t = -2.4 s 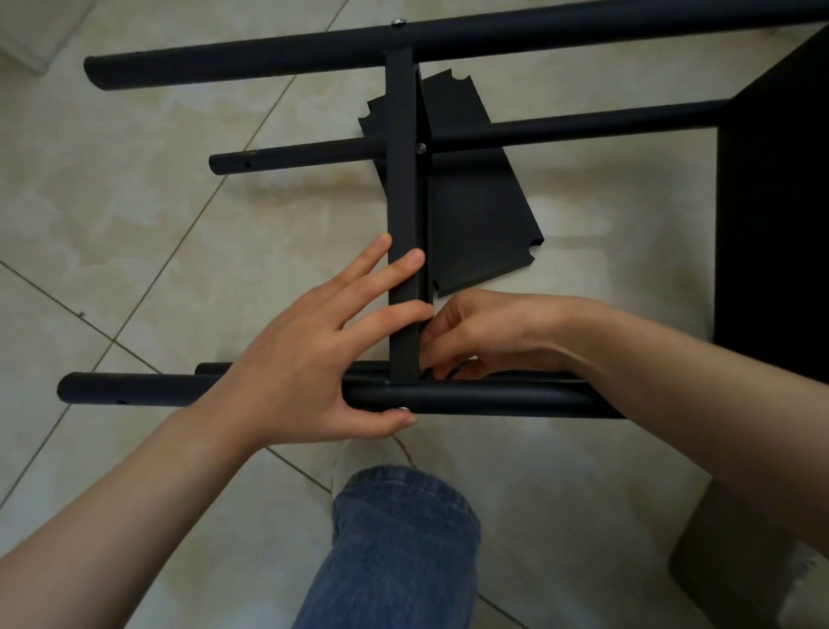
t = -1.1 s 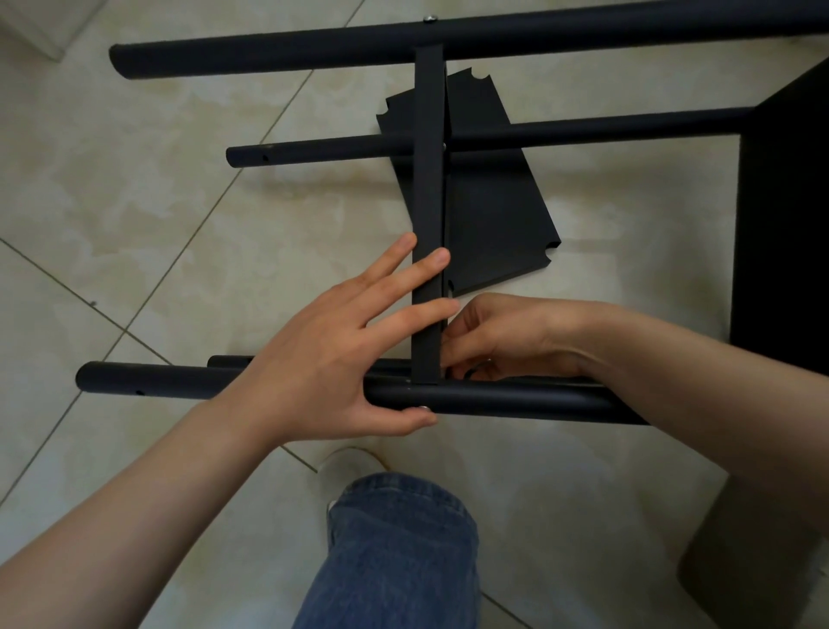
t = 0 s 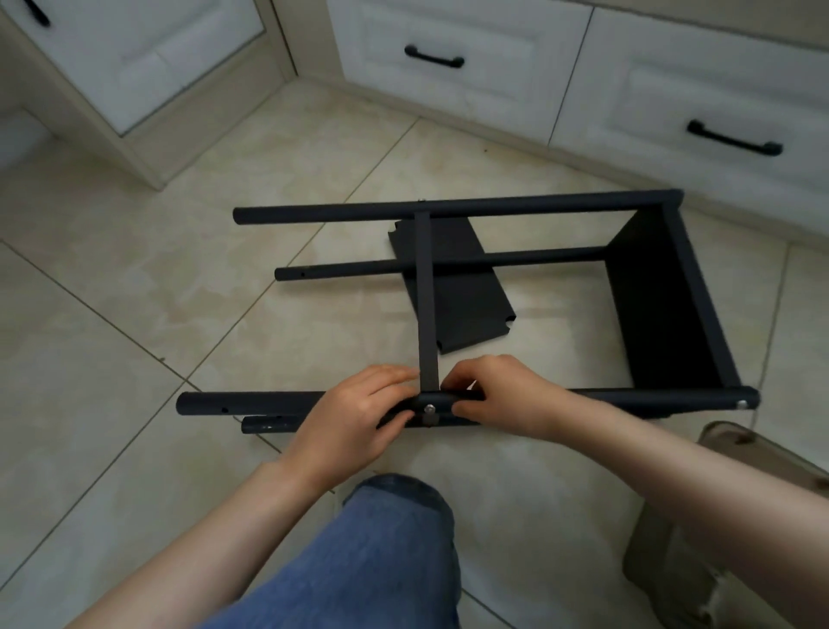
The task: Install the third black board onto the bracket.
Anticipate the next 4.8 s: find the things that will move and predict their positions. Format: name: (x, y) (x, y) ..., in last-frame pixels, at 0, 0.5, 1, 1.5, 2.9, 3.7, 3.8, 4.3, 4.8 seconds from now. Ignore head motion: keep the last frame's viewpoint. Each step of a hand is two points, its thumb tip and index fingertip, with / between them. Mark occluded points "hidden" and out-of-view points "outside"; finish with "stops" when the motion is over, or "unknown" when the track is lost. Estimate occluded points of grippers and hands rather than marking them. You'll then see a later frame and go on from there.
black four-post shelf frame: (426, 305) (425, 303) (431, 300) (442, 277) (539, 209) (497, 260) (500, 261) (588, 261) (735, 297)
left hand: (405, 413)/(415, 385) (332, 410)/(339, 413) (330, 388)/(329, 376) (330, 329)/(323, 305) unknown
right hand: (452, 402)/(439, 392) (479, 399)/(454, 376) (497, 388)/(471, 371) (536, 363)/(503, 324) outside outside outside outside unknown

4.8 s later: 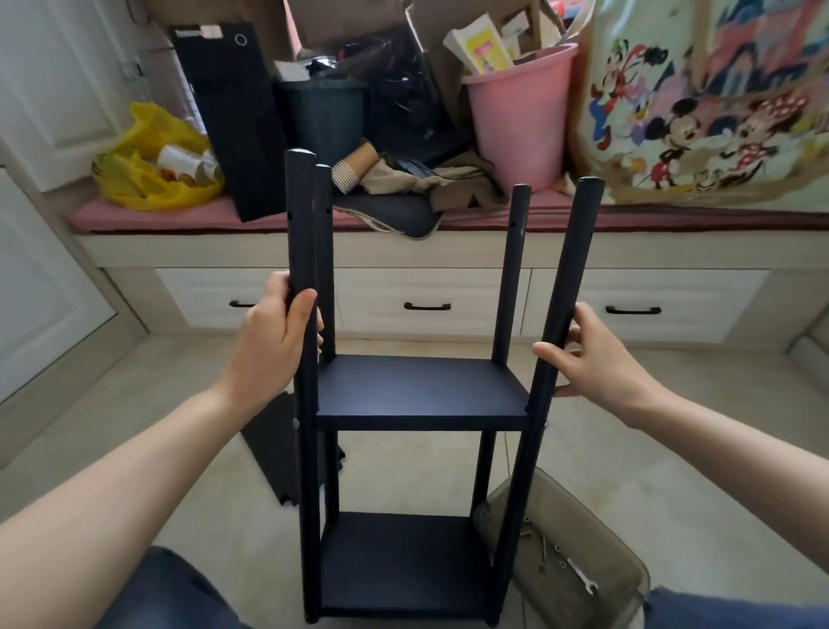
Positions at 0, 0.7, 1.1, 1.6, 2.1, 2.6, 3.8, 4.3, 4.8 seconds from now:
black four-post shelf frame: (421, 392) (451, 374) (438, 376) (440, 381) (446, 386) stops
black board with notched corners: (278, 441) (278, 441) (278, 441) (278, 441) (278, 441) (278, 441) (286, 441) (288, 448) (258, 455)
left hand: (307, 286)/(310, 295) (334, 312)/(339, 313) (312, 318)/(314, 314) (322, 340)/(321, 326) (315, 358)/(318, 346) (221, 406)/(226, 416) (287, 496)/(282, 484) (272, 480)/(260, 494) (240, 475)/(242, 482)
right hand: (535, 344)/(547, 326) (555, 343)/(571, 324) (536, 348)/(551, 328) (537, 365)/(553, 353) (555, 379)/(581, 368) (416, 449)/(426, 437) (327, 476)/(343, 460) (315, 481)/(333, 478) (276, 467)/(283, 463)

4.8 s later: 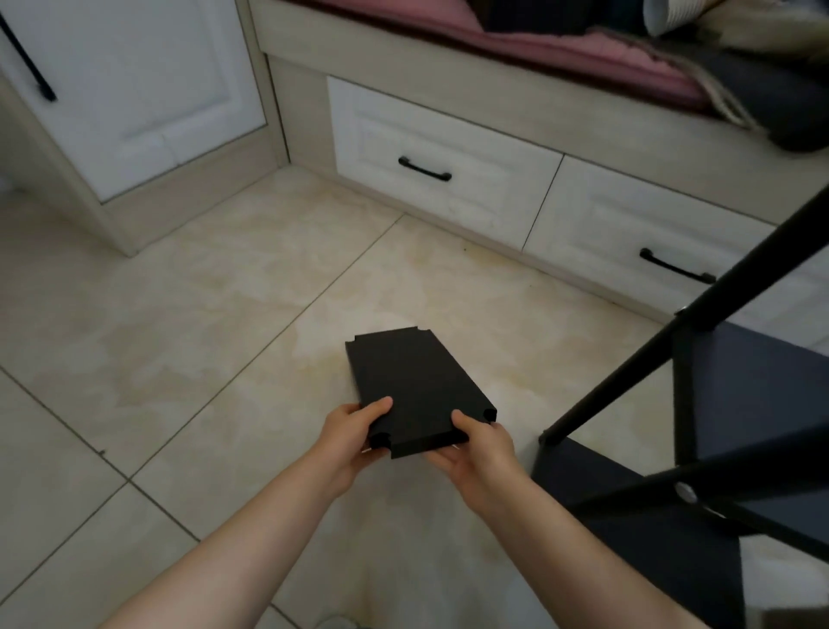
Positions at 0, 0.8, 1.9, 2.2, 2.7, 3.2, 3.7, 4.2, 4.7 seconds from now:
black board with notched corners: (418, 386) (477, 376) hidden hidden hidden hidden hidden outside hidden
left hand: (392, 403)/(388, 409) (266, 284)/(281, 293) unknown
right hand: (446, 419)/(448, 412) (806, 519)/(804, 431) unknown

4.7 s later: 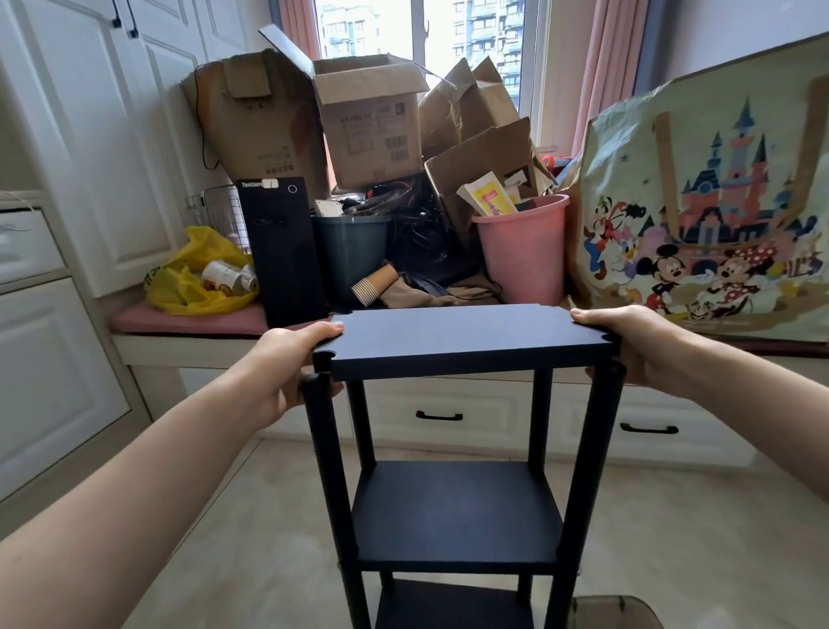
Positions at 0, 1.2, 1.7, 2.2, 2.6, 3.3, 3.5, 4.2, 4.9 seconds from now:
black board with notched corners: (457, 337) (453, 331) (454, 331) (450, 332) (447, 332) (451, 349) (450, 349) (449, 346) (450, 376)
left hand: (347, 324)/(338, 341) (339, 321)/(334, 339) (340, 318)/(335, 333) (341, 320)/(338, 337) (332, 321)/(333, 338) (339, 339)/(343, 360) (340, 340)/(341, 358) (347, 334)/(345, 354) (355, 368)/(353, 390)
right hand: (565, 318)/(568, 330) (561, 311)/(561, 319) (561, 319)/(565, 326) (558, 316)/(560, 325) (551, 307)/(556, 326) (563, 340)/(563, 348) (561, 340)/(562, 350) (556, 327)/(558, 342) (555, 367)/(553, 384)

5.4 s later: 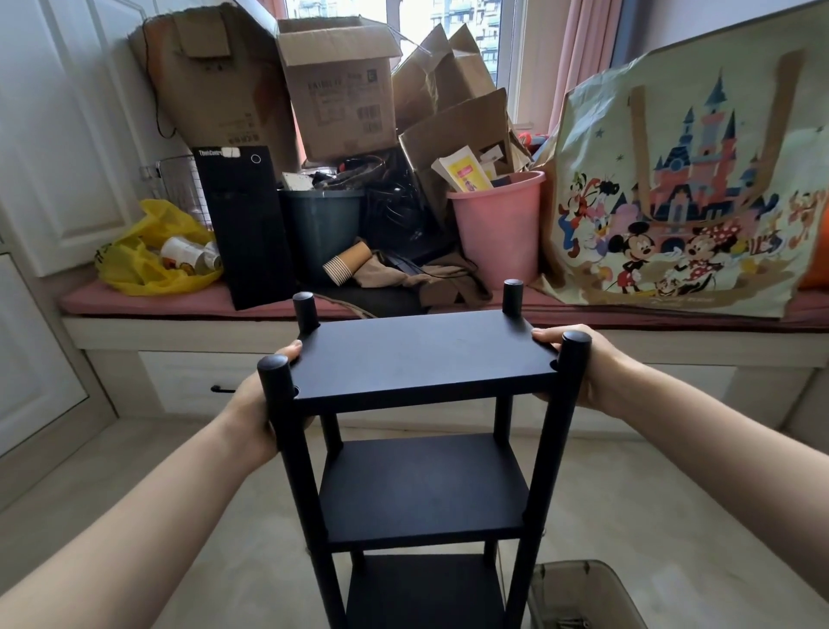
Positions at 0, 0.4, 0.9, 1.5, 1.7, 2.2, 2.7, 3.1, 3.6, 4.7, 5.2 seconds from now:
black four-post shelf frame: (424, 490) (411, 469) (411, 474) (432, 479) stops
black board with notched corners: (420, 355) (404, 339) (402, 348) (405, 347) (405, 346) (402, 349) (404, 348) (401, 349) (404, 353) stops
left hand: (307, 343)/(323, 360) (260, 365)/(279, 361) (467, 444)/(454, 421) (396, 363)/(400, 356) (395, 362)/(396, 353) (395, 364)/(401, 357) (396, 366)/(401, 358) (397, 364)/(400, 354) (443, 394)/(452, 391) (455, 394)/(469, 387) (453, 392)/(465, 387)
right hand: (528, 339)/(525, 354) (517, 337)/(513, 346) (492, 359)/(475, 370) (492, 367)/(473, 374) (493, 366)/(469, 372) (503, 357)/(491, 368) (502, 360)/(490, 367) (502, 363)/(489, 366) (501, 363)/(488, 370) (513, 366)/(494, 378) (547, 536)/(544, 546)

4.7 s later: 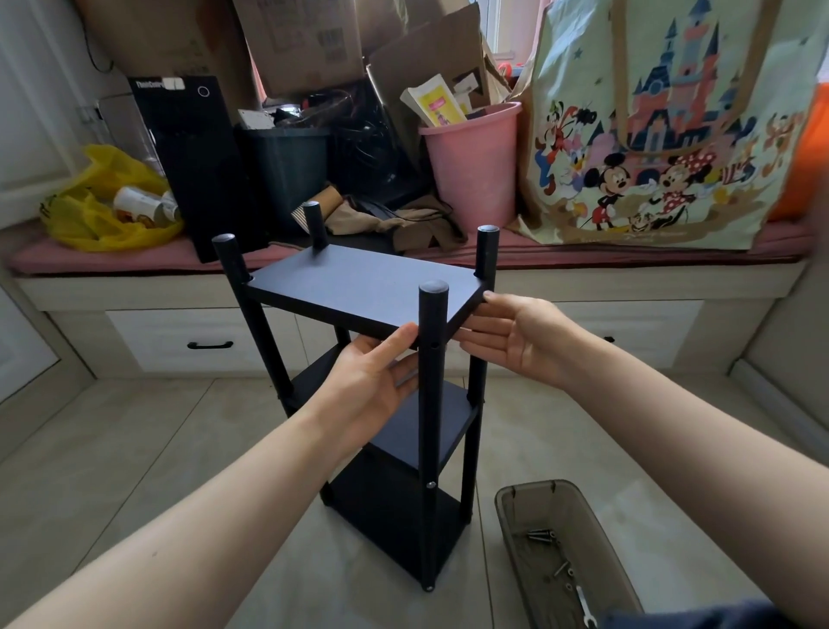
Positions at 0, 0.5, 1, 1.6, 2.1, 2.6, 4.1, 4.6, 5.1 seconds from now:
black four-post shelf frame: (399, 415) (399, 415) (399, 415) (399, 415) (399, 415) (399, 415) (374, 444) (337, 441) (332, 445)
black board with notched corners: (365, 288) (367, 289) (381, 295) (383, 299) (391, 303) (394, 303) (334, 308) (306, 310) (293, 308)
translucent plastic hardware bin: (565, 558) (565, 558) (560, 541) (510, 564) stops
left hand: (415, 325)/(431, 320) (413, 324)/(428, 320) (411, 329)/(431, 331) (412, 328)/(436, 329) (410, 330)/(435, 331) (411, 329)/(436, 333) (315, 356)/(328, 361) (258, 330)/(284, 332) (242, 329)/(267, 330)
right hand: (477, 299)/(459, 312) (513, 458)/(511, 468) (509, 560)/(514, 558) (473, 555)/(472, 564) (510, 580)/(501, 571) (509, 575)/(503, 568) (477, 318)/(462, 349) (366, 315)/(369, 329) (358, 316)/(359, 328)

